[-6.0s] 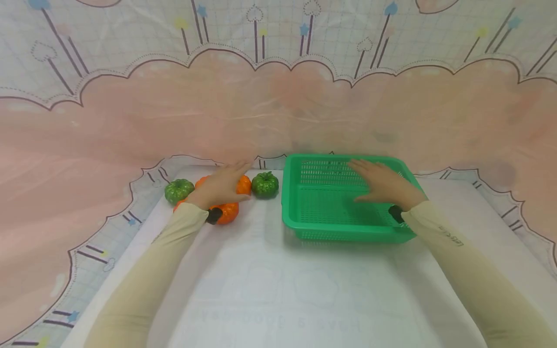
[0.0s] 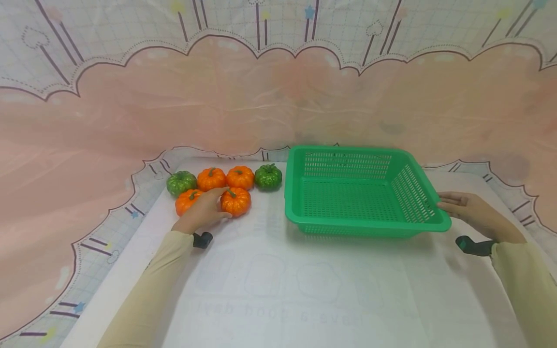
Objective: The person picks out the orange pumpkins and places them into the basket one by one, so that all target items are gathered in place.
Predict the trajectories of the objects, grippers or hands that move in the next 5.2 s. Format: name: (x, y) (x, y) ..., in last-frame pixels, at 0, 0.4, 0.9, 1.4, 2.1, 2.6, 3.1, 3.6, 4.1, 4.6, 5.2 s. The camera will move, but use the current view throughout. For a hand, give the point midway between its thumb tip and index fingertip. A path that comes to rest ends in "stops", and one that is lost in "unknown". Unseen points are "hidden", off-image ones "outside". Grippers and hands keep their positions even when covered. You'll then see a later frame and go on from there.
orange pumpkin: (235, 202) (235, 202) (236, 202) (238, 201) (237, 200) (236, 197) (239, 183) (244, 172) (257, 159) (276, 155) (300, 152)
left hand: (224, 202) (224, 202) (224, 202) (227, 201) (227, 201) (226, 196) (230, 184) (234, 170) (249, 159) (267, 156) (291, 151)

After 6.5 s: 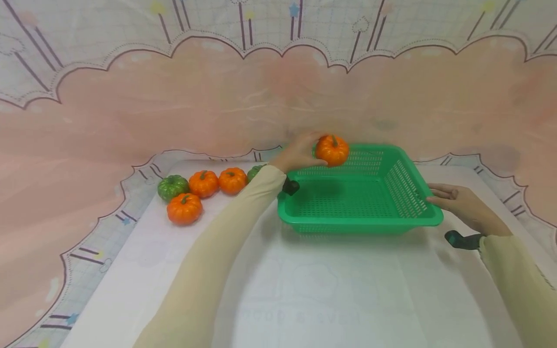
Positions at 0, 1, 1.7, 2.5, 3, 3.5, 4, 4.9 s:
orange pumpkin: (332, 151) (350, 164) (352, 168) (356, 174) (362, 174) (357, 177) stops
left hand: (324, 150) (342, 163) (344, 166) (349, 172) (353, 170) (349, 172) (349, 176) (344, 175)

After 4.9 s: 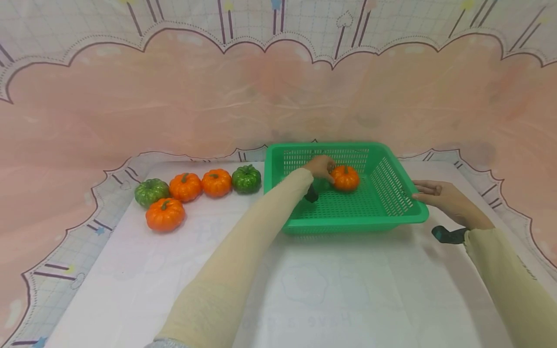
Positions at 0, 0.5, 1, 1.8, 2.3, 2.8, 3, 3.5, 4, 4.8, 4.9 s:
left hand: (331, 174) (333, 175) (332, 169) (332, 167) (331, 163) (329, 160) (328, 159) (321, 154) (315, 151) (296, 150) (292, 150)

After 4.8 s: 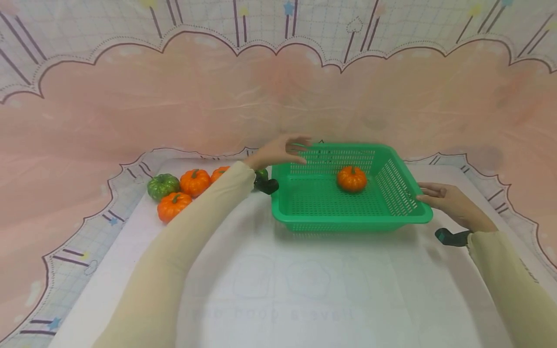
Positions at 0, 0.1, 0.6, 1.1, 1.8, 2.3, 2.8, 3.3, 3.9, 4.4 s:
left hand: (304, 150) (300, 149) (277, 146) (256, 145) (234, 154) (227, 160) (221, 163) (217, 166) stops

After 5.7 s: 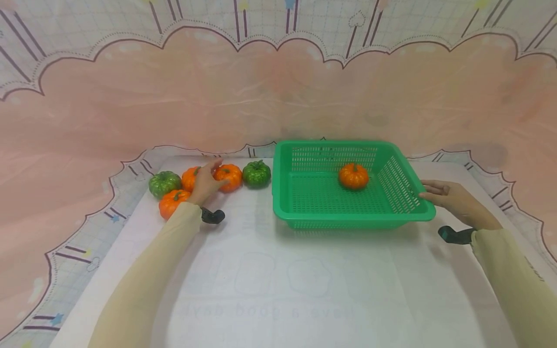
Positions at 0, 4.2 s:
left hand: (221, 171) (220, 184)

